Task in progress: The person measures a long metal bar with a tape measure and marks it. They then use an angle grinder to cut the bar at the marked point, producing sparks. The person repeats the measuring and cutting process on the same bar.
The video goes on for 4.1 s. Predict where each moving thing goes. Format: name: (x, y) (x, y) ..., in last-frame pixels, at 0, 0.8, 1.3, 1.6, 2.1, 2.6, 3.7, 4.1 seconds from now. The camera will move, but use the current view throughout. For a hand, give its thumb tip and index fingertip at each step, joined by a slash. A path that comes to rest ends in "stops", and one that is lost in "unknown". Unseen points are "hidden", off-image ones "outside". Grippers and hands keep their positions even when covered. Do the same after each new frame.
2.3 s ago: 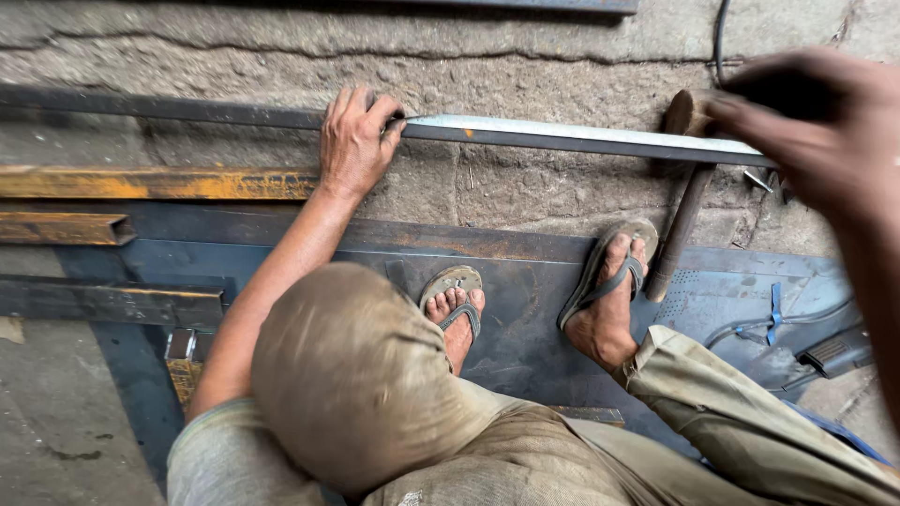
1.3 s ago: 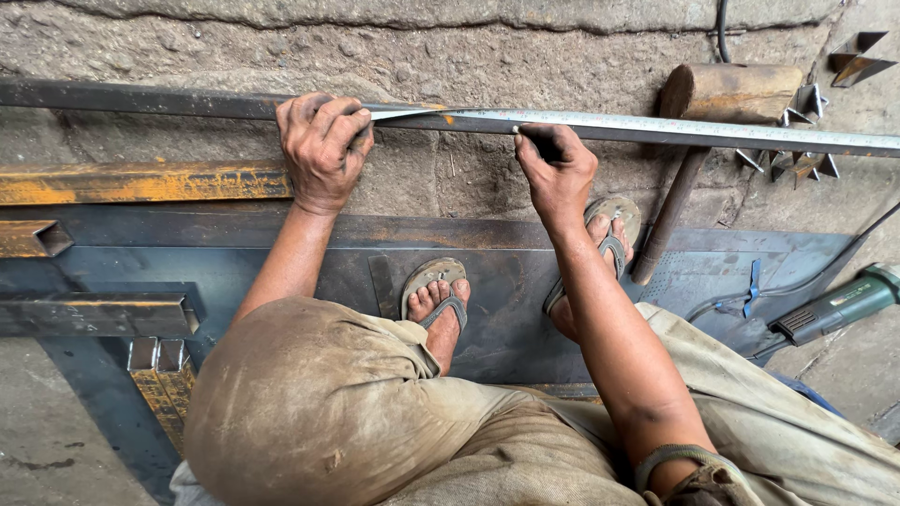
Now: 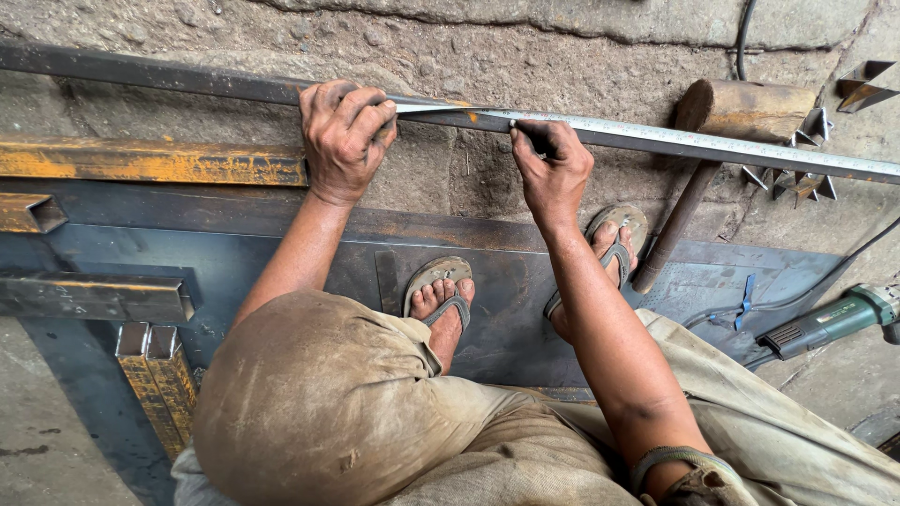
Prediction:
long square steel bar: (450, 118) (441, 119) (441, 118) (443, 117) (442, 116) (440, 116) (471, 116) (477, 117)
right hand: (517, 131)/(523, 124) (514, 128)/(524, 129) (511, 130)/(525, 132) (496, 184)/(504, 178) (518, 129)/(524, 122) (514, 131)/(520, 127) (489, 227)/(493, 212) (498, 227)/(503, 211)

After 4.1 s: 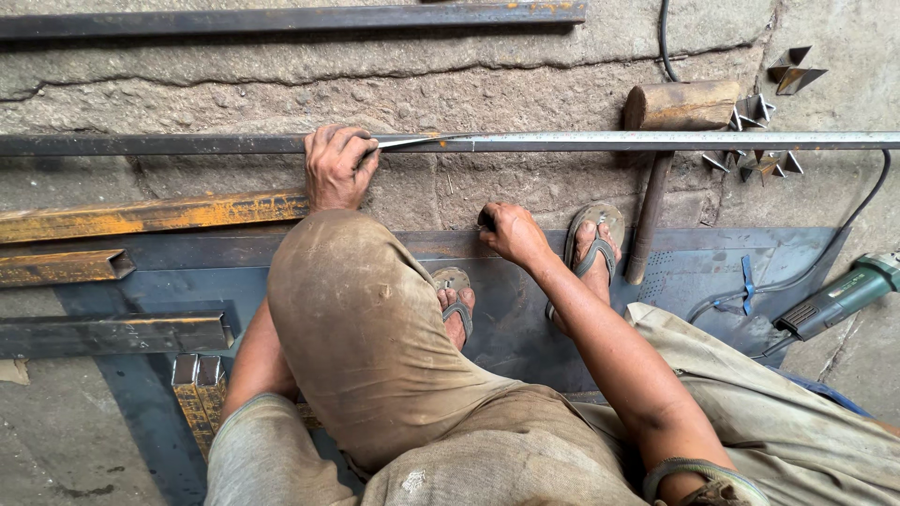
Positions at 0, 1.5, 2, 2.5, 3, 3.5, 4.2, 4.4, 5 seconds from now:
long square steel bar: (450, 145) (480, 144) (480, 144) (426, 141) (491, 131) (492, 133) (613, 141) (605, 137) (627, 140)
tape measure: (387, 142) (465, 209) (471, 198) stops
green angle grinder: (844, 297) (844, 297) (844, 297) (844, 297) (844, 297) (844, 297) (844, 297) (844, 297) (856, 282)
left hand: (379, 152)/(372, 144) (469, 224)/(464, 222) (466, 191)/(473, 164) (386, 157)/(375, 128) (363, 143)/(359, 120) (436, 163)/(406, 130) (629, 159)/(609, 133) (595, 160)/(584, 136) (600, 158)/(585, 137)
right hand: (484, 235)/(487, 221) (487, 299)/(484, 287) (516, 204)/(518, 197) (501, 213)/(509, 190) (780, 301)/(796, 282) (623, 226)/(652, 214) (623, 227)/(653, 207) (678, 236)/(699, 228) (824, 272)/(837, 281)

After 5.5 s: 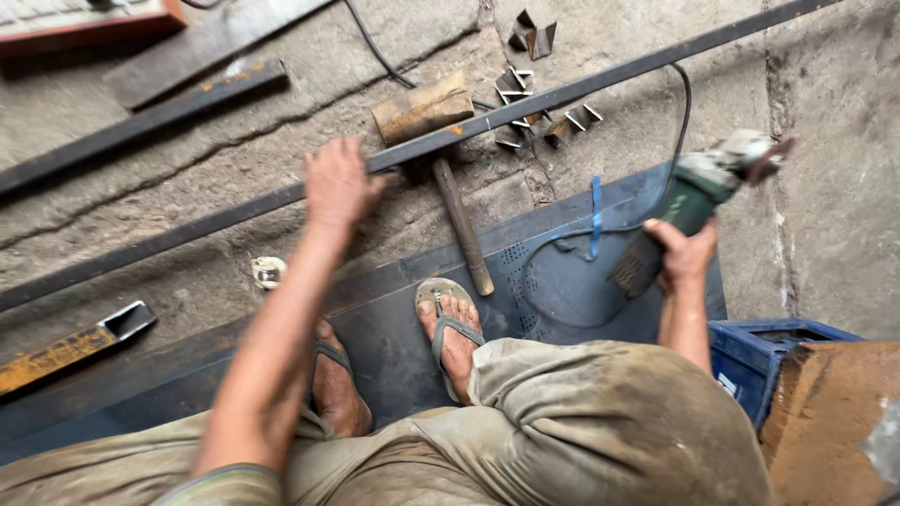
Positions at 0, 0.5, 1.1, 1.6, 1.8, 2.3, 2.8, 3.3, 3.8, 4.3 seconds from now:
green angle grinder: (689, 204) (589, 187) (585, 183) (567, 191) (578, 198) (559, 181) (548, 180) (547, 179) (547, 176) (548, 170)
left hand: (395, 180)/(362, 159) (567, 305)/(553, 234) (537, 299)/(527, 233) (555, 298)/(527, 239) (565, 313)/(542, 252) (396, 173)/(361, 156) (390, 167)/(362, 164) (395, 174)/(362, 165) (396, 169)/(363, 162) (394, 166)/(363, 160)
right hand: (653, 220)/(682, 200) (581, 218)/(568, 183) (575, 196)/(556, 185) (556, 211)/(546, 193) (562, 217)/(554, 198) (538, 210)/(555, 181) (529, 209)/(546, 176) (527, 207)/(545, 174) (528, 205)/(541, 178) (529, 199)/(544, 169)

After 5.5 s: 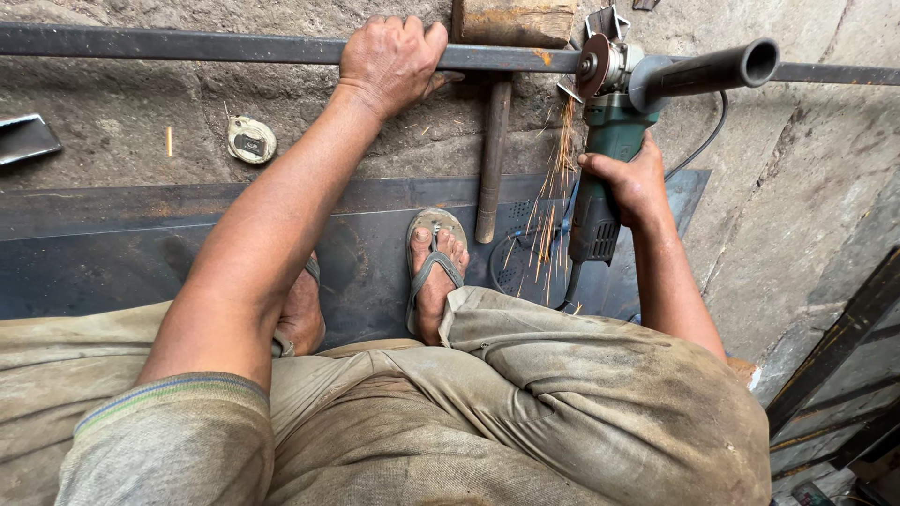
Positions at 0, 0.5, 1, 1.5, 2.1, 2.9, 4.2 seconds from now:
long square steel bar: (471, 58) (486, 58) (498, 60) (493, 60) (490, 58) (487, 58) (501, 63)
green angle grinder: (613, 138) (620, 156) (626, 134) (620, 135) (620, 136) (617, 141) (628, 137)
left hand: (452, 76)/(420, 45) (462, 80)/(419, 43) (472, 75)/(415, 65) (473, 74)/(418, 60) (472, 71)/(418, 59) (472, 67)/(423, 54) (482, 79)/(423, 62)

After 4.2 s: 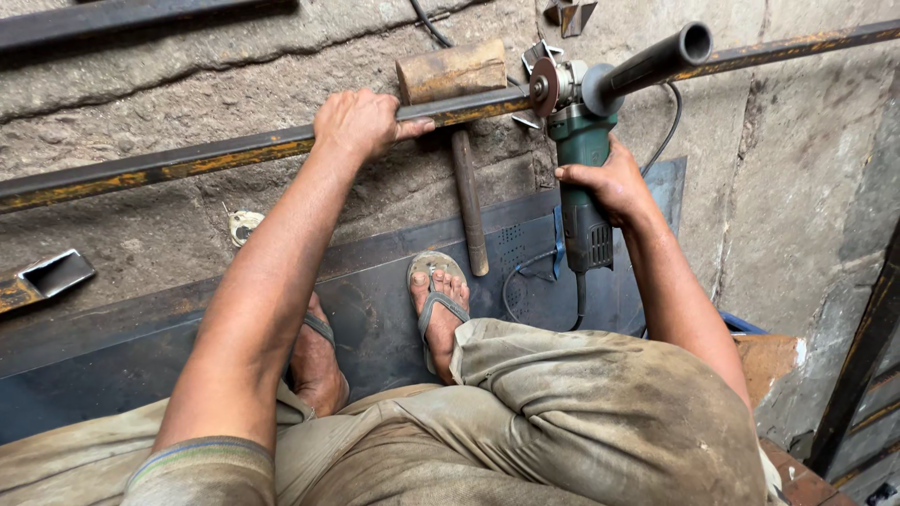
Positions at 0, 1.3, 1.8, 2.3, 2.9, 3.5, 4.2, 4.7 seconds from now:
long square steel bar: (450, 111) (449, 115) (440, 118) (432, 122) (449, 113) (453, 104) (444, 116) (441, 119)
green angle grinder: (582, 148) (580, 149) (577, 152) (576, 156) (574, 194) (582, 198) (570, 178) (567, 179)
left hand: (435, 129)/(383, 125) (433, 126)/(383, 117) (433, 126)/(383, 120) (433, 125)/(386, 112) (428, 124)/(378, 120) (419, 134)/(370, 107) (424, 145)/(385, 118) (425, 146)/(385, 117)
right hand: (562, 171)/(578, 139) (558, 175)/(574, 143) (557, 179)/(573, 147) (556, 183)/(573, 151) (555, 219)/(572, 187) (562, 219)/(582, 187) (549, 202)/(568, 171) (547, 203)/(566, 172)

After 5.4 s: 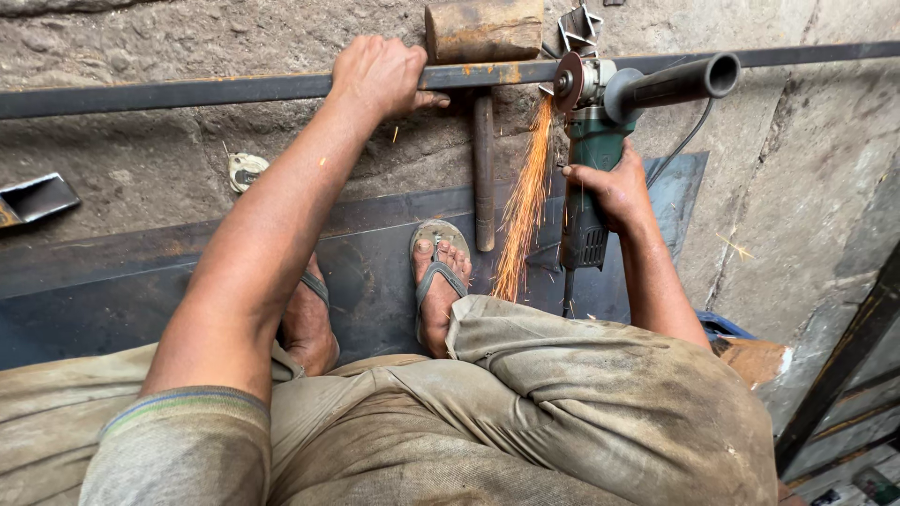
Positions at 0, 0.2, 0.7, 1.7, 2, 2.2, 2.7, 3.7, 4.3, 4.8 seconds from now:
long square steel bar: (457, 76) (446, 76) (442, 79) (288, 88) (295, 89) (278, 112) (278, 112) (278, 112) (278, 112) (313, 82)
green angle grinder: (595, 148) (594, 146) (593, 144) (598, 159) (647, 183) (651, 190) (625, 187) (694, 220) (704, 234) (697, 232)
left hand: (441, 112)/(398, 77) (444, 111)/(402, 73) (448, 108)/(408, 74) (446, 108)/(407, 71) (452, 117)/(424, 59) (534, 225)/(568, 207) (540, 281)/(550, 262) (378, 128)/(406, 90) (81, 188)/(22, 127) (45, 129)/outside
right hand: (570, 171)/(592, 142) (570, 169)/(593, 140) (573, 171)/(596, 144) (577, 181)/(594, 154) (618, 196)/(617, 180) (626, 190)/(614, 179) (597, 184)/(581, 177) (649, 211)/(654, 212) (639, 224)/(677, 237) (469, 197)/(494, 198)

